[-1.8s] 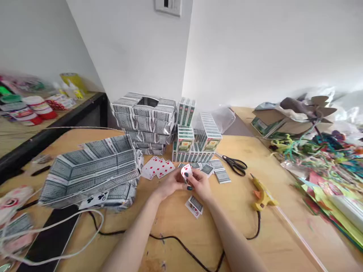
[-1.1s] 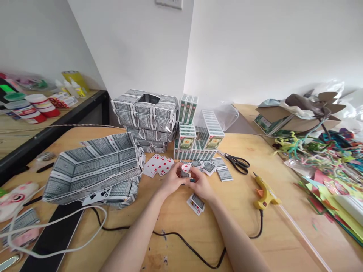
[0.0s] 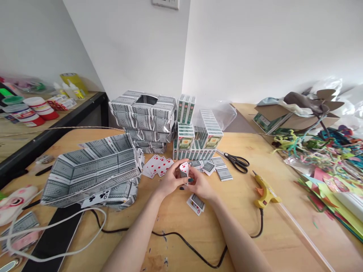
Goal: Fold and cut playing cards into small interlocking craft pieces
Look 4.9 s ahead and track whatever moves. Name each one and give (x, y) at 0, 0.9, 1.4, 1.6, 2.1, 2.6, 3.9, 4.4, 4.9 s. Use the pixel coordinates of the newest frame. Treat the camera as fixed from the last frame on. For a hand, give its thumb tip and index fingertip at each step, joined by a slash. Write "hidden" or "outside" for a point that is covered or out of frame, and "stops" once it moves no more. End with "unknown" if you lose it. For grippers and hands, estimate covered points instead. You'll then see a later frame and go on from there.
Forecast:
red diamond playing card with patterned back: (184, 170) (189, 166) (190, 172) (190, 173) (189, 173) (189, 173) (190, 176) stops
left hand: (191, 180)/(189, 161) (188, 171)/(186, 162) (188, 174)/(187, 171) (188, 174)/(187, 171) (186, 171)/(186, 171) (186, 172)/(186, 172) (187, 174)/(186, 175) stops
right hand: (183, 188)/(182, 172) (193, 171)/(190, 163) (192, 170)/(189, 167) (192, 170)/(188, 168) (192, 170)/(186, 169) (191, 170)/(187, 170) (192, 171)/(194, 176) stops

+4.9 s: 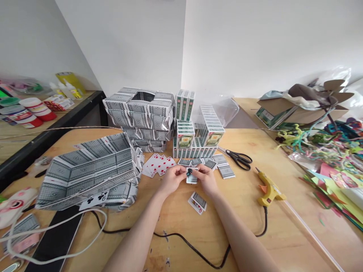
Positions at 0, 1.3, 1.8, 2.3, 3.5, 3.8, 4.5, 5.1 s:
red diamond playing card with patterned back: (192, 176) (190, 172) (190, 172) (189, 172) (189, 171) (189, 171) (185, 172) (183, 174)
right hand: (192, 171)/(196, 175) (193, 169)/(193, 171) (193, 169)/(193, 172) (191, 170)/(191, 175) (192, 169)/(192, 182) (191, 168)/(194, 180) (186, 173)/(190, 186) (184, 176)/(184, 186)

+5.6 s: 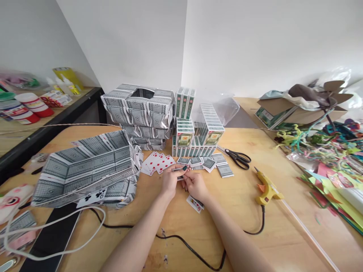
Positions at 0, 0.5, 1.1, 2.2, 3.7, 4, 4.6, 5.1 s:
red diamond playing card with patterned back: (182, 172) (184, 172) (185, 172) (188, 178) (191, 160) stops
red diamond playing card with patterned back: (166, 163) (166, 163) (166, 163) (166, 163) (166, 161) (165, 160) (162, 157) (176, 167)
left hand: (186, 168)/(186, 170) (185, 168)/(189, 166) (182, 165)/(184, 166) (186, 170)/(183, 176) (169, 167)/(164, 157) (169, 164)/(163, 155) (162, 165)/(159, 154) (173, 167)/(171, 158)
right hand: (183, 175)/(185, 187) (182, 174)/(186, 184) (188, 171)/(190, 177) (188, 171)/(193, 178) (191, 164)/(190, 171) (190, 164)/(190, 171) (189, 165)/(188, 171) (185, 171)/(185, 176)

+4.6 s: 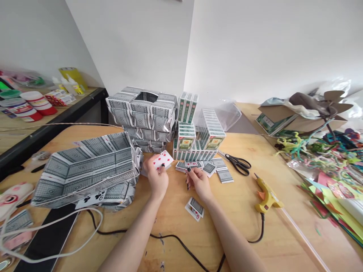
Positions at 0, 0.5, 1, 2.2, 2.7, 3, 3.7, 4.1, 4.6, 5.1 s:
red diamond playing card with patterned back: (163, 160) (176, 171) (188, 166) (183, 168) (183, 169) (188, 170) (190, 173) stops
left hand: (162, 167)/(160, 156) (174, 171)/(171, 162) (179, 167)/(178, 157) (188, 177)/(184, 166) (186, 175)/(187, 161) (188, 174)/(187, 162) (187, 174)/(187, 168) (189, 174)/(187, 170) (188, 175)/(188, 172) (186, 174)/(187, 171)
right hand: (189, 169)/(188, 175) (185, 175)/(185, 180) (196, 167)/(195, 172) (184, 179)/(185, 170) (185, 180)/(186, 171) (192, 175)/(193, 166) (193, 171)/(191, 168) (195, 172)/(193, 166) (193, 171)/(190, 171) (194, 171)/(193, 173)

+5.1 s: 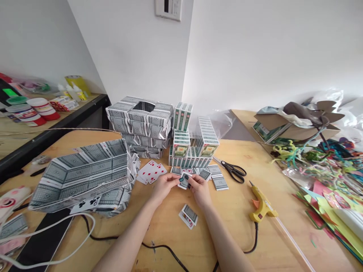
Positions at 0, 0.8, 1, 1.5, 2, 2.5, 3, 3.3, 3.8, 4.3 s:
left hand: (181, 180)/(182, 178) (182, 181)/(183, 179) (181, 181)/(182, 181) (182, 183)/(182, 184) (181, 184)/(183, 185) (182, 184)/(183, 187) (181, 182)/(181, 184) stops

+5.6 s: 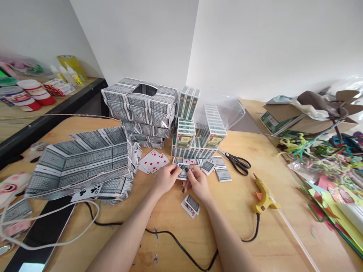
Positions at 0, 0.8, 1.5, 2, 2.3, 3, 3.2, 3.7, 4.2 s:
left hand: (181, 169)/(179, 176) (184, 169)/(184, 177) (183, 169)/(180, 178) (183, 169)/(179, 178) (183, 169)/(178, 179) (178, 169)/(185, 162) (177, 166)/(182, 167) (185, 171)/(181, 180) (183, 170)/(180, 179)
right hand: (188, 170)/(186, 172) (189, 170)/(186, 180) (187, 171)/(186, 182) (184, 174)/(185, 181) (185, 172)/(185, 181) (191, 168)/(190, 163) (189, 170)/(190, 161) (188, 168)/(187, 179) (187, 169)/(187, 182)

